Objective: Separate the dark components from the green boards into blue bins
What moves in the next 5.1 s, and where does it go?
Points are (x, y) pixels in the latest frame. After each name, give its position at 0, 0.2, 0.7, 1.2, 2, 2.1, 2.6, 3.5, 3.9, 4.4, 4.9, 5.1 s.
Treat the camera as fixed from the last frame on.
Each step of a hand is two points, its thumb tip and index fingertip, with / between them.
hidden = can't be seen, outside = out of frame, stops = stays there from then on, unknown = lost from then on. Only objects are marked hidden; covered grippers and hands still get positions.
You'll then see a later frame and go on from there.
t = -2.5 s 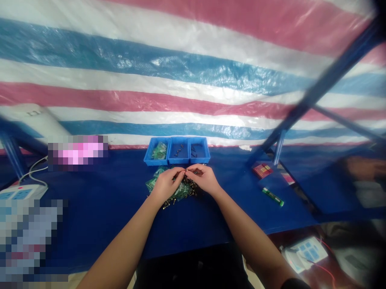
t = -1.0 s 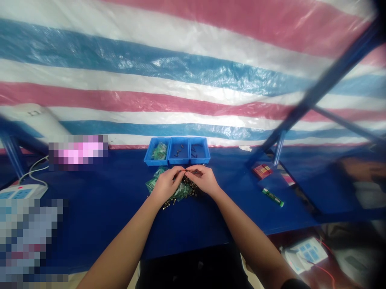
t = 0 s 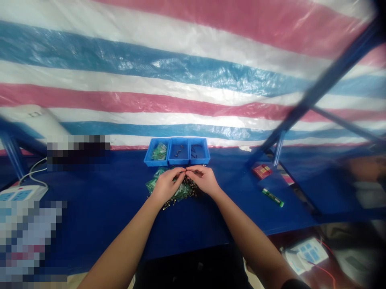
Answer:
left hand: (183, 175)/(185, 171) (183, 174)/(185, 171) (184, 175)/(185, 172) (176, 170)/(178, 171) (177, 170)/(179, 173) (177, 170)/(179, 173) (179, 171)/(180, 173) (182, 173)/(183, 170) stops
right hand: (188, 174)/(186, 170) (188, 174)/(187, 169) (187, 175)/(186, 170) (186, 170)/(185, 157) (194, 171)/(191, 167) (191, 172)/(187, 169) (191, 171)/(189, 172) (187, 171)/(186, 170) stops

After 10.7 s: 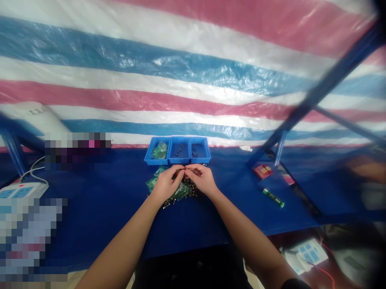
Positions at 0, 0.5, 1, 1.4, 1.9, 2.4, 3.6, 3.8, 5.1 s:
small dark component: (185, 167) (185, 167) (188, 165) (192, 151) hidden hidden hidden hidden hidden
left hand: (183, 173)/(184, 170) (184, 174)/(185, 171) (180, 170)/(182, 167) (179, 171)/(181, 168) (186, 162)/(187, 164) (182, 169)/(183, 169) stops
right hand: (187, 172)/(186, 168) (187, 171)/(186, 169) (189, 167)/(188, 166) (194, 154)/(192, 150) (201, 167)/(200, 169) (204, 165)/(207, 168) (189, 166)/(187, 167) stops

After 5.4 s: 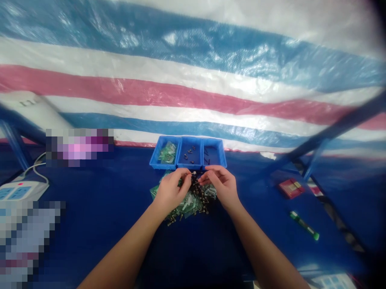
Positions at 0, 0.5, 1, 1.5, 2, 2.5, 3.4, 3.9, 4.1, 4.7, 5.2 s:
small dark component: (192, 173) (196, 177) (197, 178) (198, 176) (198, 176) (198, 176) (203, 181) (203, 182) (202, 182) (197, 176) (192, 172)
left hand: (189, 178)/(189, 175) (192, 180)/(193, 178) (193, 182)/(194, 180) (193, 181)/(196, 178) (194, 182)/(196, 177) (195, 182)/(196, 178) (198, 187)/(202, 181) (198, 188)/(202, 185) (198, 187)/(202, 185) (193, 182)/(196, 179) (190, 177)/(191, 173)
right hand: (210, 173)/(207, 170) (207, 178)/(206, 176) (201, 183)/(200, 176) (202, 181)/(200, 176) (202, 180)/(200, 177) (201, 181)/(199, 176) (219, 174)/(215, 167) (218, 177)/(212, 171) (218, 176)/(212, 170) (208, 175)/(205, 173) (201, 186)/(195, 183)

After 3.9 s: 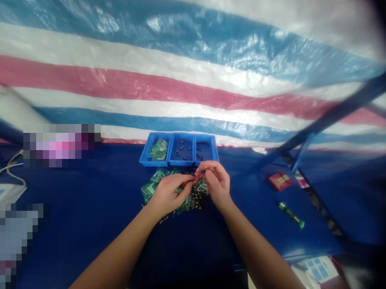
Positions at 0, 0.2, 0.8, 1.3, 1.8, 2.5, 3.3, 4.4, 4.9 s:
small dark component: (195, 178) (194, 178) (189, 172) (184, 168) (184, 169) (186, 170) stops
left hand: (190, 185)/(194, 181) (190, 184)/(194, 182) (185, 178)/(188, 175) (181, 173)/(183, 169) (182, 174)/(183, 170) (183, 175)/(185, 171) (188, 179)/(190, 175) (185, 176)/(187, 172) (186, 176)/(187, 174)
right hand: (209, 172)/(203, 166) (209, 171)/(203, 166) (200, 171)/(197, 169) (193, 182)/(187, 179) (195, 176)/(192, 178) (193, 179)/(193, 179) (192, 174)/(195, 175) unknown

